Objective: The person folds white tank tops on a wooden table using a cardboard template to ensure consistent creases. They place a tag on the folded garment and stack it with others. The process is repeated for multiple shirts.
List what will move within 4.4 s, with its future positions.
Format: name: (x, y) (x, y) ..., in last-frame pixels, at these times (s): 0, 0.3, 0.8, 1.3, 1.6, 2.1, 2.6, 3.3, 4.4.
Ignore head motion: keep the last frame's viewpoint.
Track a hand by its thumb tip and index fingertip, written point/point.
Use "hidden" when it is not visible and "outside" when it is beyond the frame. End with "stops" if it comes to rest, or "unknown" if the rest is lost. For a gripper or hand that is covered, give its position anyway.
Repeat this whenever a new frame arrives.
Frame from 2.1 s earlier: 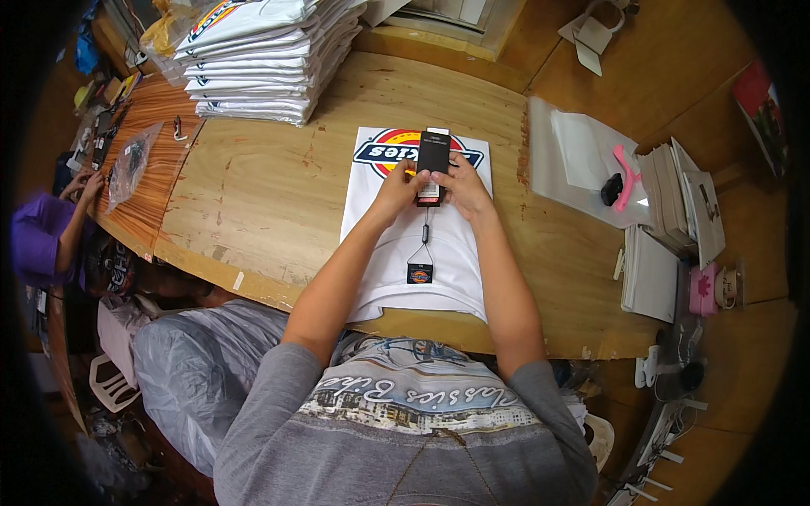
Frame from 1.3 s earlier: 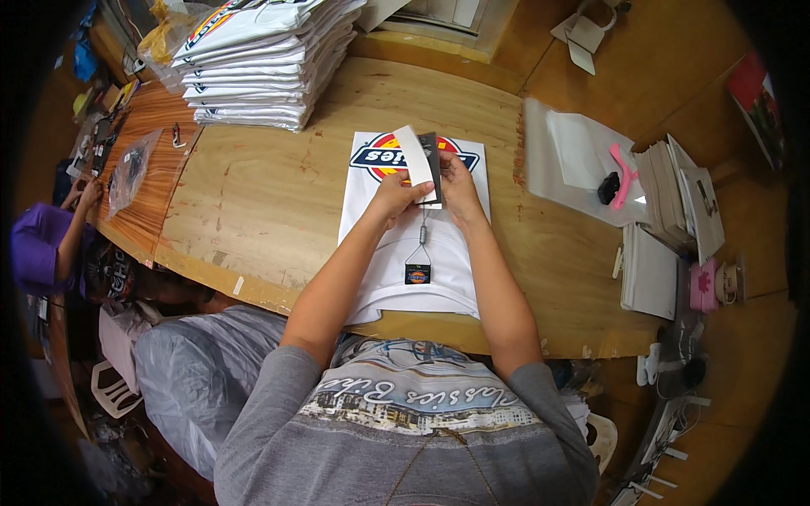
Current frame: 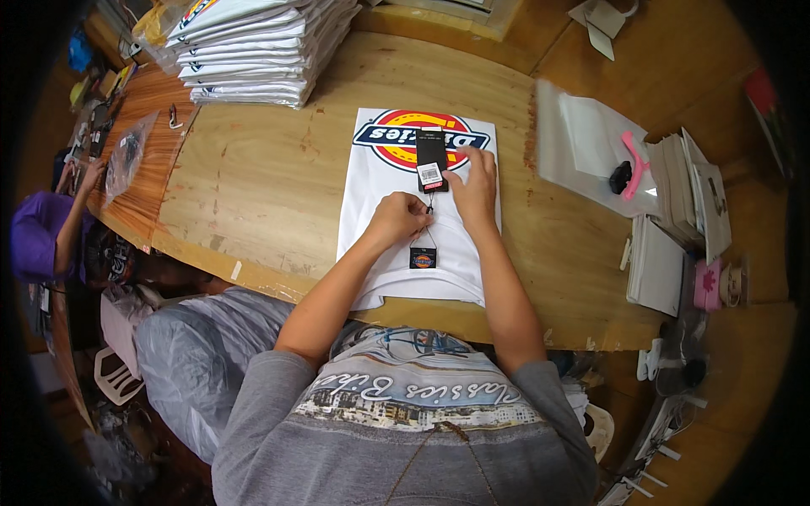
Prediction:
folded white Dickies shirt: (419, 209) (419, 209) (419, 209) (419, 209) (419, 209) (419, 209) (419, 209) (420, 209) (444, 43)
black hang tags on a string: (432, 161) (432, 162) (431, 165) (431, 164) (431, 163) (431, 164) (431, 163) (430, 167) (449, 1)
left hand: (430, 220)/(423, 221) (431, 216)/(428, 220) (430, 221)/(426, 223) (430, 214)/(427, 219) (430, 211)/(426, 218) (429, 208)/(426, 218) (429, 209)/(427, 217) (357, 282)/(332, 255) (465, 314)/(439, 265)
right hand: (456, 167)/(469, 145) (438, 213)/(437, 207) (438, 214)/(437, 209) (437, 218)/(435, 202) (434, 225)/(434, 200) (435, 227)/(433, 204) (432, 226)/(431, 203) (479, 311)/(471, 288) (499, 126)/(502, 99)

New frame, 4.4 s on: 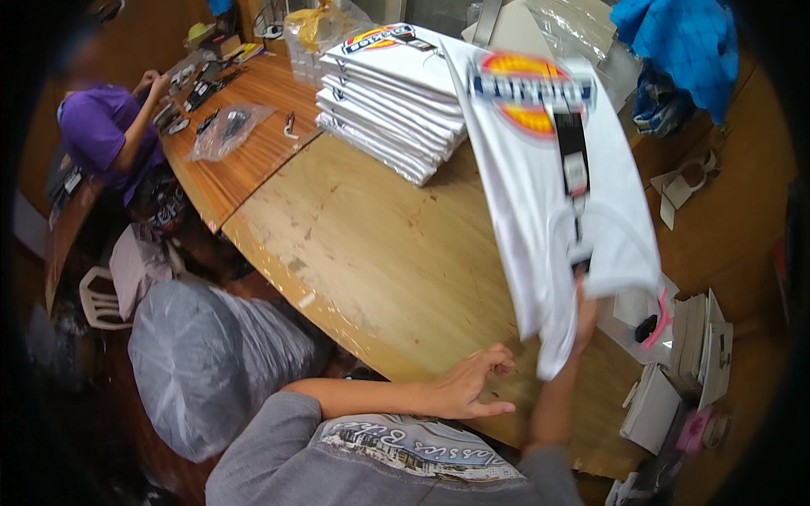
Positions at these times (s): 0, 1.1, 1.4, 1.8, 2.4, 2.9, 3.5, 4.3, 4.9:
left hand: (514, 406)/(511, 365) (417, 400)/(434, 385) (410, 491)/(431, 484) (408, 504)/(427, 504) unknown
right hand: (578, 274)/(584, 252) (483, 491)/(478, 480) (390, 492)/(390, 494) (405, 483)/(402, 480) unknown

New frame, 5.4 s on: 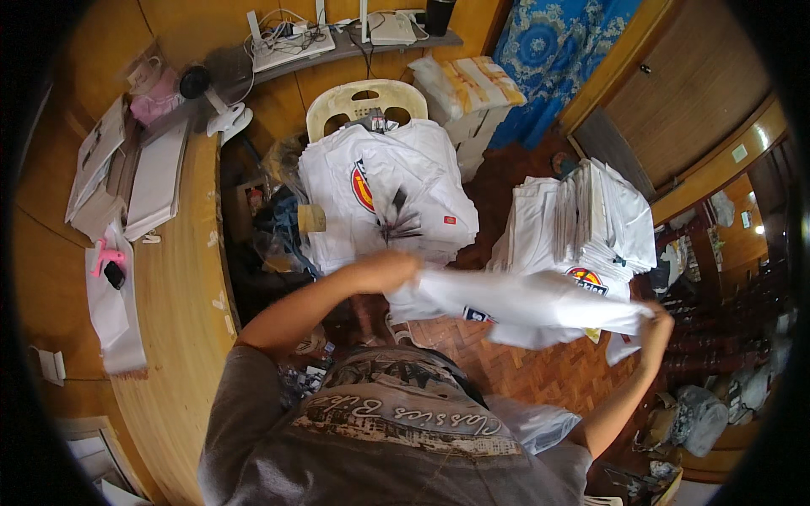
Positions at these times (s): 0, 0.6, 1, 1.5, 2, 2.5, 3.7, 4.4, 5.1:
white Dickies logo shirt: (525, 304) (556, 268) (520, 346) (472, 319) (487, 286) (482, 294) (486, 295) (515, 247) (524, 254)
black hang tags on a string: (400, 221) (405, 231) (409, 237) (415, 234) (409, 205) (395, 218) (415, 217) (431, 211) (417, 227)
left hand: (409, 276)/(414, 276) (423, 235)/(436, 225) (432, 338)/(447, 332) (401, 244)/(412, 233) (393, 222)/(390, 214) (398, 236)/(390, 225) (414, 236)/(412, 243) (418, 204)/(419, 206) (415, 219)/(411, 213)
right hand: (646, 317)/(645, 306) (702, 328)/(716, 320) (579, 353)/(595, 321) (503, 356)/(494, 342) (525, 318)/(524, 308) (517, 318)/(513, 305) (524, 311)/(525, 305) (562, 238)/(564, 235) (573, 240)/(577, 237)

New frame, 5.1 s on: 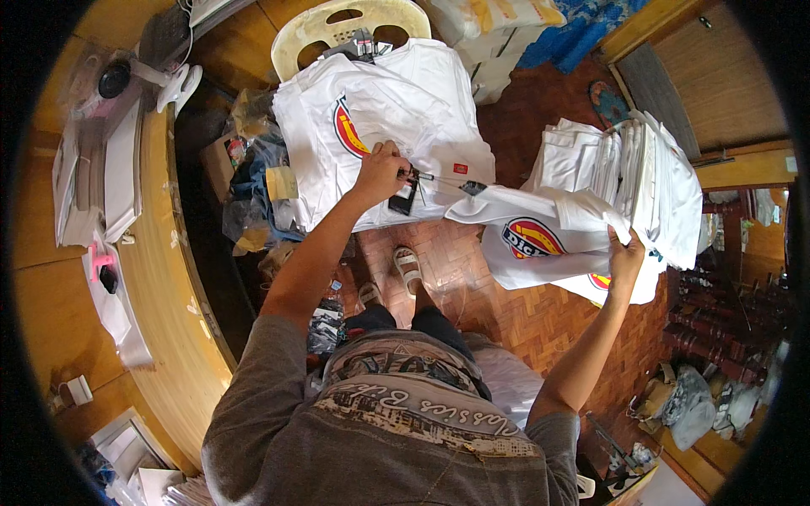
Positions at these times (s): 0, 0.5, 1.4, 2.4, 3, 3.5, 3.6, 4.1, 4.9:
white Dickies logo shirt: (544, 231) (534, 217) (544, 185) (550, 119) (531, 150) (548, 125) (549, 137) (544, 179) (539, 186)
black hang tags on a string: (405, 192) (432, 173) (414, 161) (440, 151) (413, 157) (449, 156) (445, 144) (423, 118) (430, 102)
left hand: (406, 176)/(401, 168) (410, 156)/(414, 139) (398, 135)/(395, 127) (435, 147)/(434, 138) (414, 99)/(414, 103) (438, 166)/(444, 143) (433, 154)/(439, 129) (426, 122)/(440, 111) (417, 138)/(426, 104)
right hand: (609, 229)/(615, 223) (599, 198)/(602, 192) (608, 172)/(609, 170) (651, 87)/(652, 87) (599, 102)/(609, 106) (626, 89)/(625, 94) (637, 106)/(637, 110) (627, 170)/(630, 175) (631, 182)/(634, 189)

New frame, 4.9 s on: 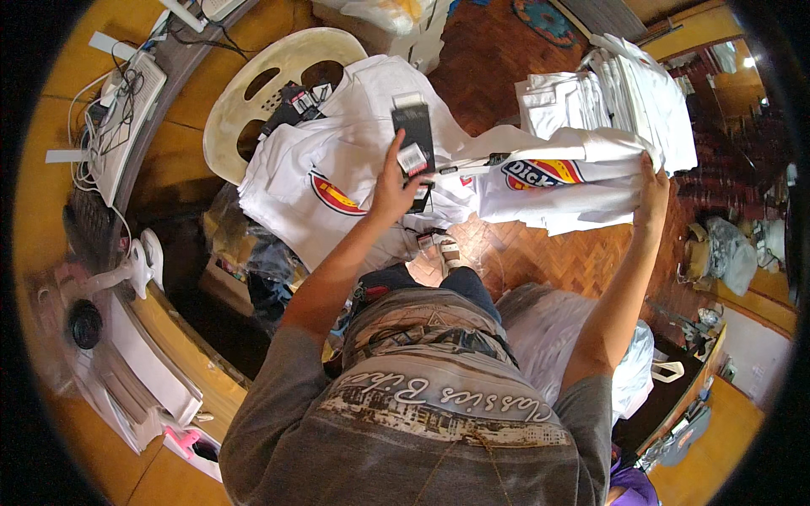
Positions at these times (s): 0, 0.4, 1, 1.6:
white Dickies logo shirt: (557, 177) (576, 169) (602, 191) (590, 208)
black hang tags on a string: (413, 137) (452, 203) (451, 219) (423, 197)
left hand: (418, 179)/(412, 142) (443, 218)/(478, 211) (440, 181)/(444, 168) (418, 176)/(422, 180)
right hand: (644, 151)/(642, 148) (658, 141)/(654, 132) (686, 173)/(679, 160) (668, 137)/(673, 114)

